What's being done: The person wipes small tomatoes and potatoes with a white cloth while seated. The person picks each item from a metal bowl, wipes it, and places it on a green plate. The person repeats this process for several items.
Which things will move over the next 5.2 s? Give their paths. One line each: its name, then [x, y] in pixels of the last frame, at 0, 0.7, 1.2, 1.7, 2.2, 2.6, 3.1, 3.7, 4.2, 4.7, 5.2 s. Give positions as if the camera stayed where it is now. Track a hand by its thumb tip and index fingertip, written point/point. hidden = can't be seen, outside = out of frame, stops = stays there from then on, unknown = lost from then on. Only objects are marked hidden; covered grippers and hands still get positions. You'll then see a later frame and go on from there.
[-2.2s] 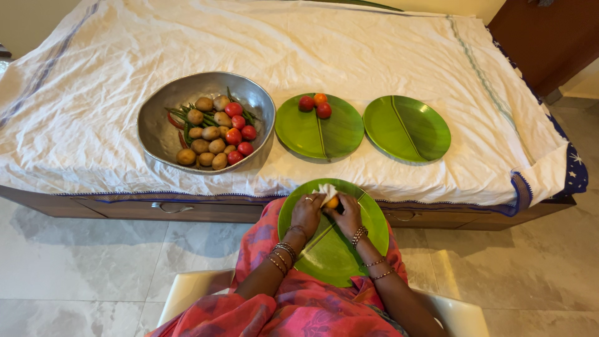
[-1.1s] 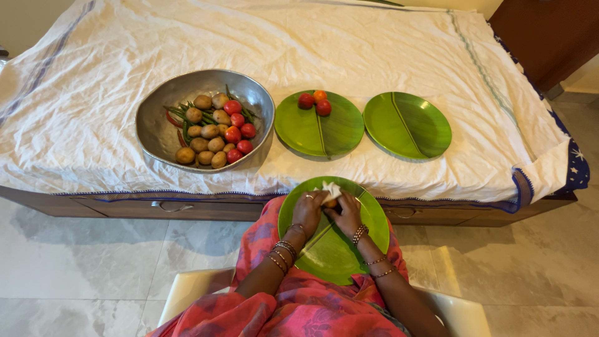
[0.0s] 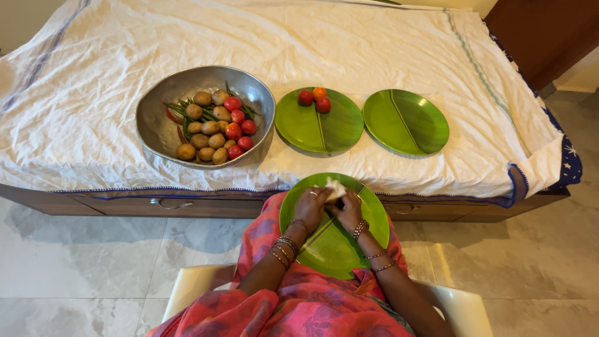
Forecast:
left hand: [323, 203]/[331, 190] [319, 201]/[327, 188] [316, 201]/[323, 190] [325, 203]/[334, 192] [318, 201]/[325, 190] [323, 202]/[333, 191] [328, 208]/[338, 195] [322, 204]/[329, 192] [320, 205]/[325, 193] [327, 201]/[324, 191] [331, 206]/[343, 194]

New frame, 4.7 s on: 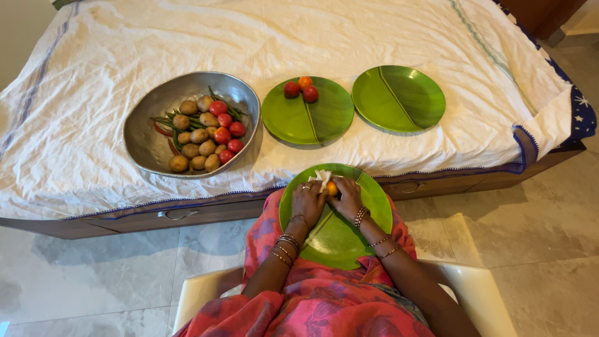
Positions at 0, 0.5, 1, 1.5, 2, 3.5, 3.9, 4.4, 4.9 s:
small white cloth: [323, 178] [338, 181] [325, 176] [332, 180] [333, 181] [332, 184] [321, 179] [331, 180] [322, 179]
left hand: [325, 191]/[320, 181] [328, 197]/[337, 183] [319, 193]/[324, 179] [324, 196]/[333, 181] [326, 197]/[334, 184] [329, 200]/[338, 186] [320, 195]/[323, 184] [326, 196]/[333, 181] [321, 194]/[324, 182]

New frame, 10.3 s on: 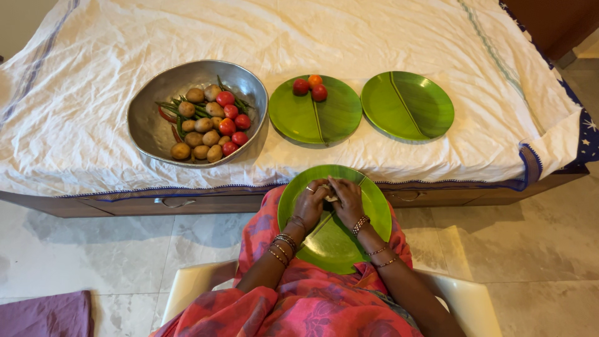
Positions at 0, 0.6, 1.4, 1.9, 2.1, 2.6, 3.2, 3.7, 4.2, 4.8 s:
small white cloth: [330, 197] [315, 183] [326, 186] [327, 182] [333, 181] [329, 181] [323, 180] [326, 182] [326, 181] [321, 185]
left hand: [321, 196]/[329, 193] [311, 188]/[314, 175] [320, 193]/[326, 180] [319, 188]/[326, 178] [325, 192]/[335, 181] [324, 190]/[330, 179] [317, 189]/[324, 179] [320, 191]/[328, 181] [318, 190]/[325, 180] [316, 195]/[323, 184]
right hand: [334, 199]/[329, 177] [330, 202]/[322, 189] [332, 200]/[336, 176] [331, 200]/[339, 173] [333, 200]/[341, 171] [331, 199]/[341, 172] [331, 200]/[338, 172] [329, 200]/[338, 171] [328, 200]/[337, 172] [326, 207]/[329, 180]

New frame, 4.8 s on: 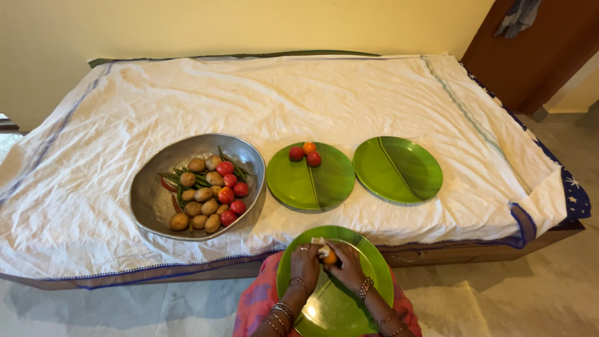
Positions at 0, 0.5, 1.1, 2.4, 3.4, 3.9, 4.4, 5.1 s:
small orange tomato: [329, 256] [330, 258] hidden hidden [332, 249] [341, 210] [304, 172] [303, 158]
small white cloth: [320, 247] [328, 254] [331, 254] [329, 254] [320, 244] [326, 244] stops
left hand: [316, 257]/[322, 246] [318, 260]/[325, 249] [323, 263]/[332, 253] [319, 261]/[327, 251] [315, 255]/[321, 243] [321, 254]/[327, 245] [324, 252]/[331, 243] [323, 250]/[329, 240]
right hand: [326, 268]/[328, 240] [324, 268]/[332, 237] [328, 268]/[334, 236] [326, 266]/[333, 236] [328, 261]/[331, 237] [339, 220]/[343, 202] [306, 179]/[307, 165] [307, 162]/[302, 153]

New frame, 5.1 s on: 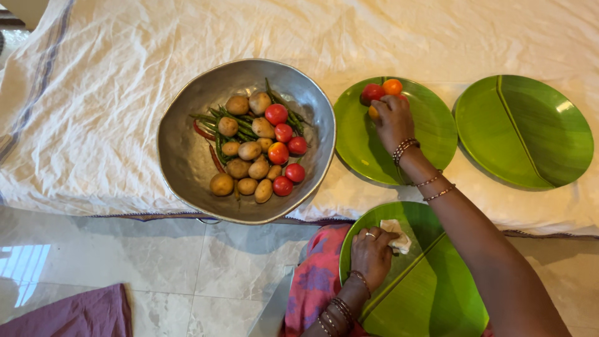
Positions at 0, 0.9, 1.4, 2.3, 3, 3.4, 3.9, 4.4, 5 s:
small white cloth: [396, 236] [380, 228] [372, 224] [375, 236] [375, 243] [396, 255] [396, 250] [384, 241] [383, 238]
small red tomato: [276, 114] [279, 111] [399, 213] [384, 245] [382, 250] [384, 250] stops
left hand: [387, 248]/[398, 237] [385, 247]/[389, 235] [371, 236]/[370, 227] [369, 245]/[377, 233] [366, 253]/[373, 243] [380, 262]/[394, 251] [382, 258]/[395, 246] [374, 250]/[383, 239] [374, 246]/[379, 235]
right hand: [377, 116]/[372, 103] [277, 122]/[269, 101] [392, 224]/[391, 201] [374, 254]/[384, 224] [373, 259]/[383, 231] [375, 252]/[390, 225] stops

